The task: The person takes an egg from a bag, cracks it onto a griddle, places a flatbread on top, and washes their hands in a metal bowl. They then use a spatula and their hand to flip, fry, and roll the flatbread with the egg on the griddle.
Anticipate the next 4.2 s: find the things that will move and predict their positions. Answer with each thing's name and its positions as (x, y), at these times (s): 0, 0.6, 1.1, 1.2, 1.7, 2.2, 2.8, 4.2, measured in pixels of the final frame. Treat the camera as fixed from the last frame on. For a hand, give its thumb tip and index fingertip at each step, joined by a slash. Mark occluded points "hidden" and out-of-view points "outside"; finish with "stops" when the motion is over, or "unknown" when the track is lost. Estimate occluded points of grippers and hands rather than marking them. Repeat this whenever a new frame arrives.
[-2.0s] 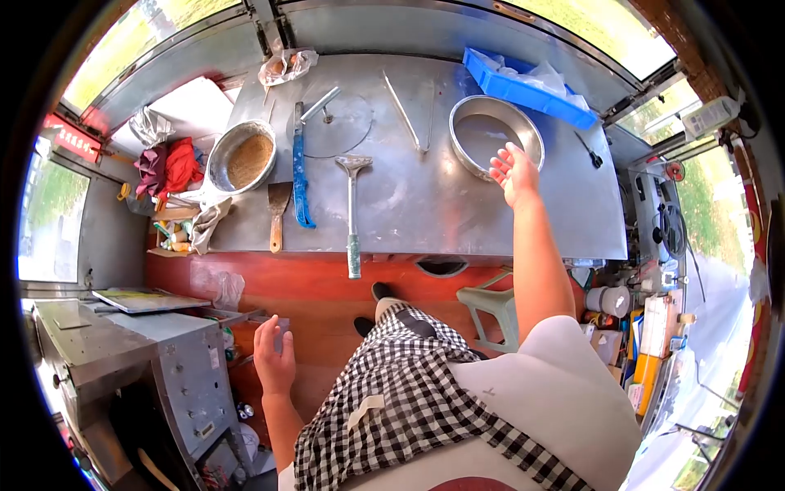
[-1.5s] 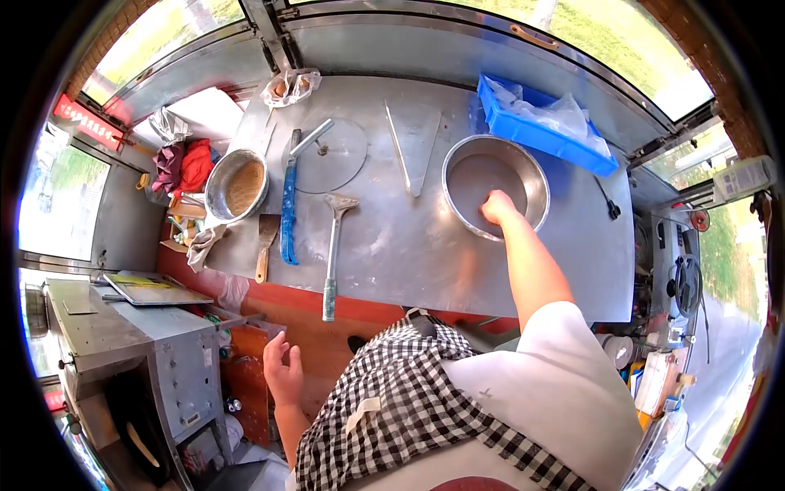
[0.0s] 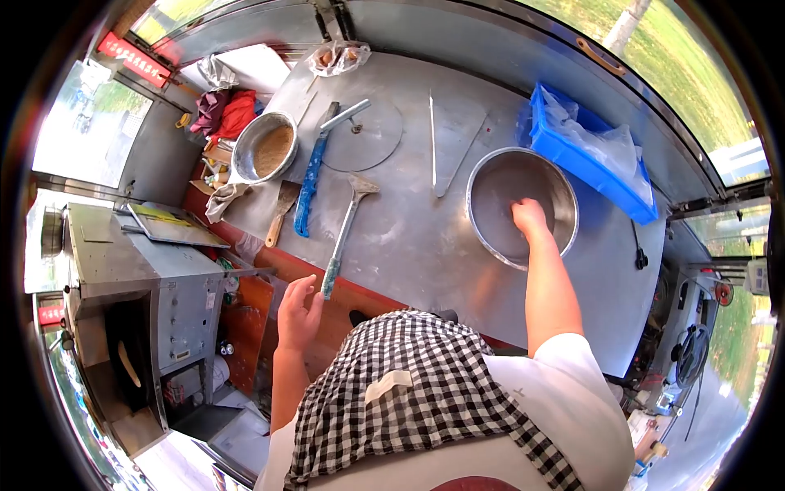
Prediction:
left hand: (320, 296)/(314, 279) (332, 280)/(327, 264) (386, 261)/(387, 241) (403, 253)/(404, 232) (475, 213)/(479, 211) (512, 180)/(517, 185) (514, 183)/(513, 195) (522, 204)/(527, 193)
right hand: (516, 208)/(518, 208) (523, 204)/(523, 201) (516, 195)/(518, 205) (519, 195)/(521, 201) (528, 195)/(520, 195) (541, 187)/(515, 178) (530, 194)/(522, 195) (528, 197)/(527, 192)

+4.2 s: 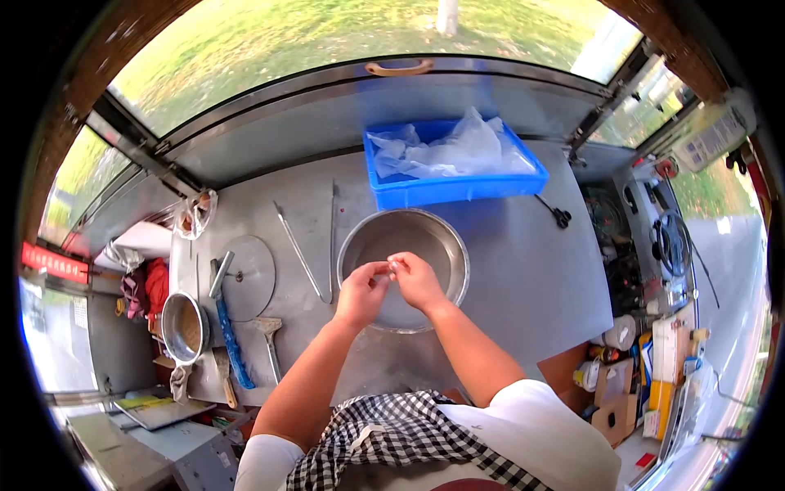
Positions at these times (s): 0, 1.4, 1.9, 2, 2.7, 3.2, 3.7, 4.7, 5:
black-handled scissors: (556, 212) (556, 212) (551, 209) (554, 211) (544, 207) (547, 208) (532, 240) (525, 231) (525, 231)
blue plastic tray with liner: (453, 161) (453, 161) (453, 161) (453, 161) (453, 161) (453, 161) (453, 161) (492, 171) (524, 162)
left hand: (386, 282)/(387, 267) (393, 293)/(390, 272) (397, 284)/(393, 263) (396, 281)/(392, 260) (387, 287)/(383, 266) (359, 298)/(354, 279) (358, 300)/(352, 280) (350, 303)/(343, 284) (344, 308)/(336, 290)
right hand: (393, 266)/(392, 260) (505, 221)/(502, 221) (550, 215)/(561, 211) (550, 219)/(561, 213) (533, 220)/(545, 207) (545, 223)/(553, 215) (535, 243)/(537, 238) (540, 182)/(540, 191) (555, 187)/(552, 191)

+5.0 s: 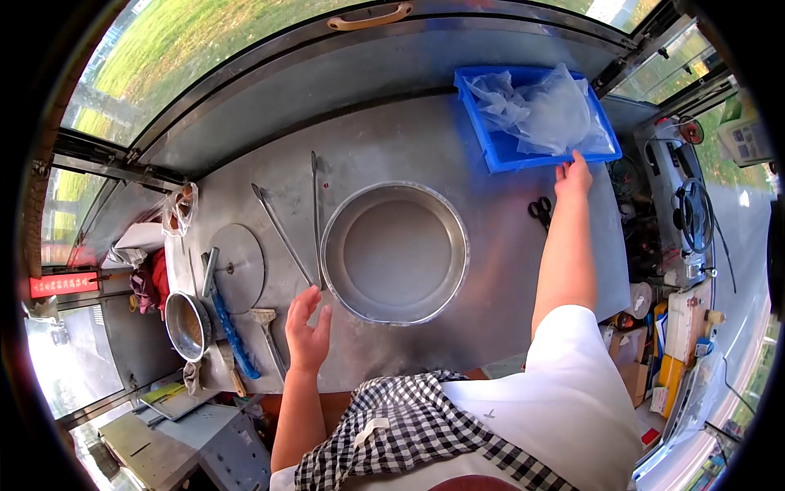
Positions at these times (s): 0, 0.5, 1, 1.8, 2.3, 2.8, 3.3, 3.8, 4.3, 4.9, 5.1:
black-handled scissors: (543, 215) (543, 215) (537, 235) (501, 301) (503, 301) (506, 299) hidden hidden hidden hidden hidden
tiny red scrap: (325, 185) (325, 185) (325, 185) (325, 185) (325, 185) (325, 185) (325, 185) (323, 184) (322, 184) (257, 277) (250, 362)
left hand: (327, 309)/(317, 290) (322, 317)/(312, 299) (307, 351)/(295, 334) (279, 415)/(265, 406) (276, 429)/(263, 420) (281, 430)/(269, 423) (289, 447)/(278, 443) (296, 448)/(286, 445) (305, 458)/(296, 456) (296, 466)/(289, 463) (298, 474)/(290, 470)
right hand: (575, 151)/(571, 154) (558, 161)/(556, 164) (532, 227)/(545, 218) (513, 269)/(521, 269) (513, 276)/(519, 280) (479, 208)/(488, 202) (318, 192)/(320, 178) (327, 186)/(328, 179) (324, 185)/(328, 179) (243, 268)/(239, 268) (238, 357)/(233, 357)

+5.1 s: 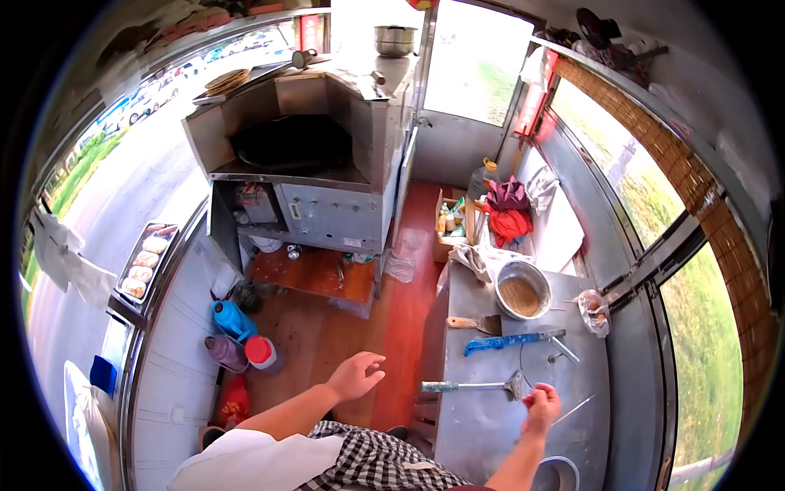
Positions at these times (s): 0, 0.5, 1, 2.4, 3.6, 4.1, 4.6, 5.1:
tiny red scrap: (529, 400) (342, 383) (234, 354) hidden hidden hidden hidden hidden
left hand: (381, 374)/(382, 360) (313, 366)/(315, 352) (252, 361)/(254, 357) (187, 451)/(188, 455) (213, 446)/(216, 450) (227, 437)/(229, 440) (231, 432)/(232, 435) (230, 420)/(233, 424)
right hand: (537, 391)/(538, 387) (359, 372)/(358, 368) (256, 351)/(258, 350) (178, 369)/(181, 371) (213, 343)/(216, 345) (253, 323)/(256, 326) (267, 312)/(269, 315) (287, 304)/(288, 307)

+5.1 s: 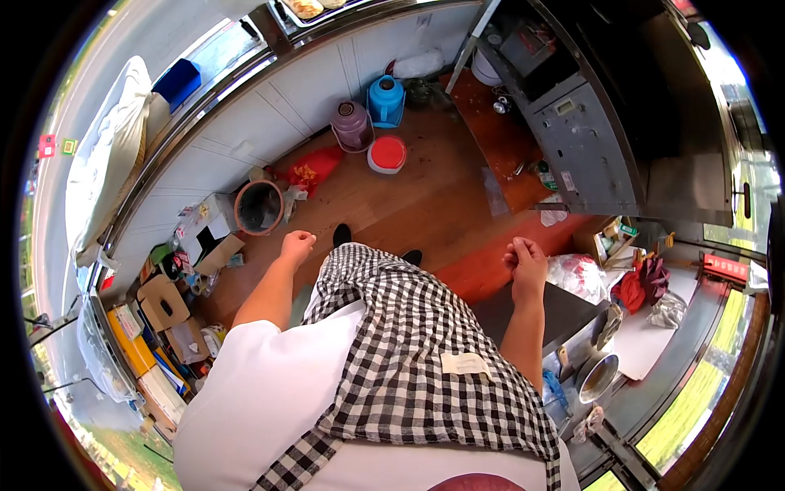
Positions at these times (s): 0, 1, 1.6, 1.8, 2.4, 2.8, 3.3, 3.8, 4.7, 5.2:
wooden-handled metal spatula: (564, 362) (564, 362) (564, 362) (564, 362) (564, 362) (564, 362) (564, 362) (564, 362) (565, 371) (592, 355)
left hand: (314, 237)/(312, 238) (345, 203)/(342, 203) (355, 166)/(352, 168) (356, 155)/(353, 156) (354, 138)/(353, 140) (378, 135)/(373, 137) (433, 135)/(430, 138) (432, 141)/(428, 141) (422, 129)/(426, 126) (429, 142)/(430, 139)
right hand: (519, 239)/(515, 240) (554, 240)/(549, 241) (568, 224)/(565, 226) (570, 224)/(567, 225) (588, 229)/(583, 229) (610, 260)/(603, 260) (616, 317)/(612, 316) (616, 323)/(612, 322) (576, 356)/(564, 371) (599, 348)/(599, 344)

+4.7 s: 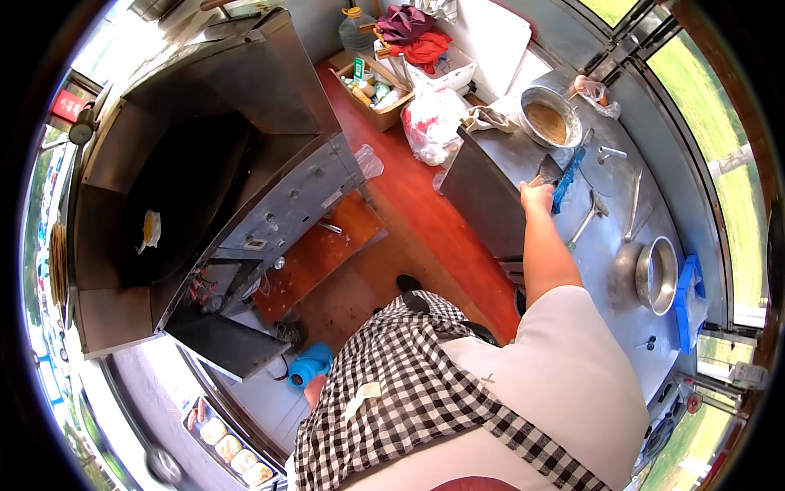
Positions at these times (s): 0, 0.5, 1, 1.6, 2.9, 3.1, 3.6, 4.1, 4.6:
wooden-handled metal spatula: (543, 176) (523, 163) (461, 131) (481, 135) (507, 154) (513, 153) (502, 149) (503, 167) (513, 164)
stained off-white rag: (488, 119) (488, 119) (488, 119) (488, 119) (495, 125) (495, 124) (496, 125) (504, 124) (502, 119)
left hand: (330, 379)/(327, 375) (341, 377)/(337, 375) (336, 354)/(337, 353) (320, 344)/(320, 344) (476, 144)/(484, 124) stops
right hand: (525, 183)/(544, 191) (515, 178)/(510, 174) (457, 156)/(446, 151) (470, 143)/(476, 148) (515, 163)/(515, 150) (520, 156)/(523, 145) (510, 146)/(501, 156) (512, 167)/(503, 180) (526, 168)/(531, 164)

